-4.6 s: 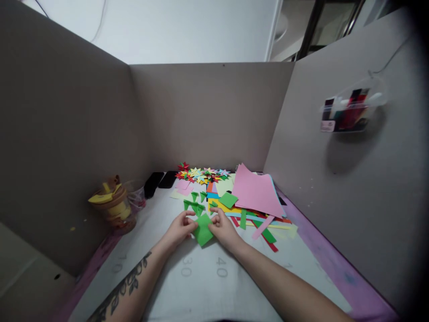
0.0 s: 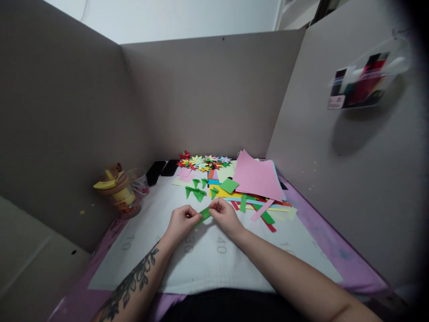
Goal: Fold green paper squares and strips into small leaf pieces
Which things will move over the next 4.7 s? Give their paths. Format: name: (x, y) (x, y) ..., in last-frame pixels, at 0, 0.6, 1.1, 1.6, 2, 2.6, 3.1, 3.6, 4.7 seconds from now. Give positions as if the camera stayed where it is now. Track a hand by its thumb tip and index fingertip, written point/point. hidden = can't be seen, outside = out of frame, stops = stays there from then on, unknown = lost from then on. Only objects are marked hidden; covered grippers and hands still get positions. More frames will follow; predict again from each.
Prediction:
green paper square: (205, 214) (205, 214) (205, 212) (204, 212) (203, 213) (201, 217) (199, 219) (198, 220) (201, 221)
left hand: (202, 215)/(196, 220) (200, 215)/(197, 217) (198, 211)/(197, 212) (197, 211)/(194, 213) (195, 211)/(191, 209) (191, 215)/(195, 210) (192, 216)/(200, 216) (191, 218)/(200, 216) (198, 216)/(199, 209)
right hand: (210, 211)/(211, 208) (213, 210)/(209, 204) (215, 208)/(211, 202) (215, 208)/(212, 202) (213, 210)/(210, 203) (212, 214)/(206, 209) (208, 222)/(203, 225) (205, 228)/(197, 230) (210, 216)/(205, 219)

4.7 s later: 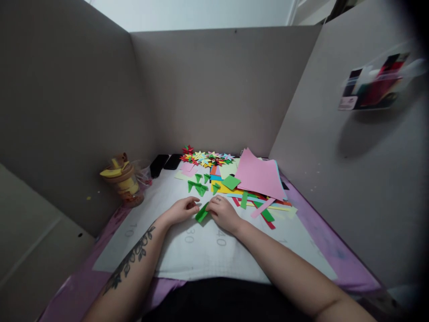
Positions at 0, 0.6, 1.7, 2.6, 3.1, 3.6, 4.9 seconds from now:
green paper square: (202, 214) (198, 205) (202, 210) stops
left hand: (199, 209)/(201, 202) (193, 207)/(197, 197) (198, 224)/(207, 223) (200, 224)/(208, 221) (201, 224)/(207, 222) (196, 221)/(204, 219) (199, 210)/(197, 214)
right hand: (211, 210)/(206, 212) (205, 212)/(202, 215) (210, 211)/(209, 213) (209, 209)/(209, 212) (208, 212)/(209, 205) (212, 215)/(205, 219) (213, 219)/(204, 220)

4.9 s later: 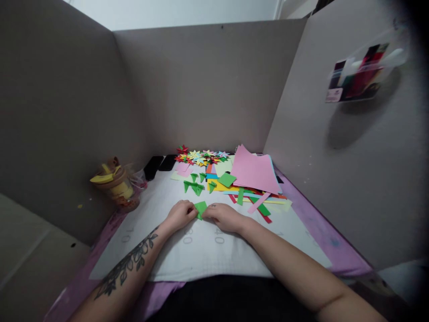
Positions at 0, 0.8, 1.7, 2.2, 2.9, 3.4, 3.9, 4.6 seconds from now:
left hand: (196, 210)/(194, 214) (195, 211)/(195, 214) (192, 211)/(193, 211) (190, 208)/(193, 209) (193, 208)/(195, 205) (193, 212)/(198, 211) (192, 232)/(202, 224) (195, 234)/(203, 229)
right hand: (210, 218)/(201, 219) (208, 220)/(201, 222) (212, 217)/(205, 221) (210, 216)/(203, 216) (202, 209)/(200, 201) (202, 211)/(200, 213) (204, 220)/(201, 220) (204, 211)/(204, 213)

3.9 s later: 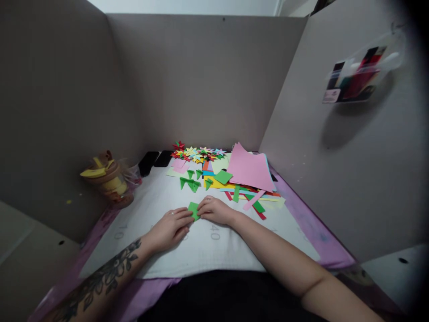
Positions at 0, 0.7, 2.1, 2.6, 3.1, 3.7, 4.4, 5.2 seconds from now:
right hand: (200, 217)/(197, 216) (200, 208)/(201, 210) (198, 207)/(199, 209) (201, 201)/(205, 196) (206, 209)/(202, 212) (202, 216)/(193, 218) (205, 215)/(191, 216) (199, 220)/(191, 221)

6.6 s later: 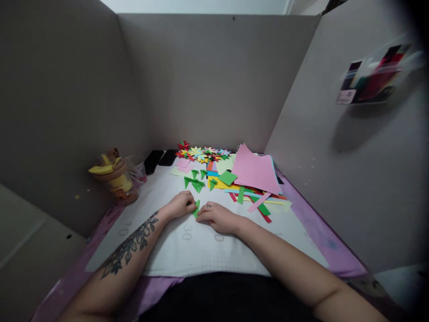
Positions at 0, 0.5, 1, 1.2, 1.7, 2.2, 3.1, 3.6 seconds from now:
green paper square: (196, 208) (194, 207) (194, 208) (194, 208) (195, 211) (199, 198) (193, 196) (201, 208)
left hand: (196, 206)/(193, 209) (188, 201)/(183, 200) (189, 201)/(184, 201) (188, 202)/(184, 200) (192, 212)/(190, 209) (197, 202)/(193, 202) (196, 199)/(191, 189) (192, 208)/(199, 210)
right hand: (205, 220)/(196, 223) (203, 223)/(195, 225) (206, 224)/(197, 224) (208, 224)/(201, 228) (213, 216)/(205, 220) (207, 202)/(207, 206) (212, 197)/(211, 198) (211, 203)/(208, 202)

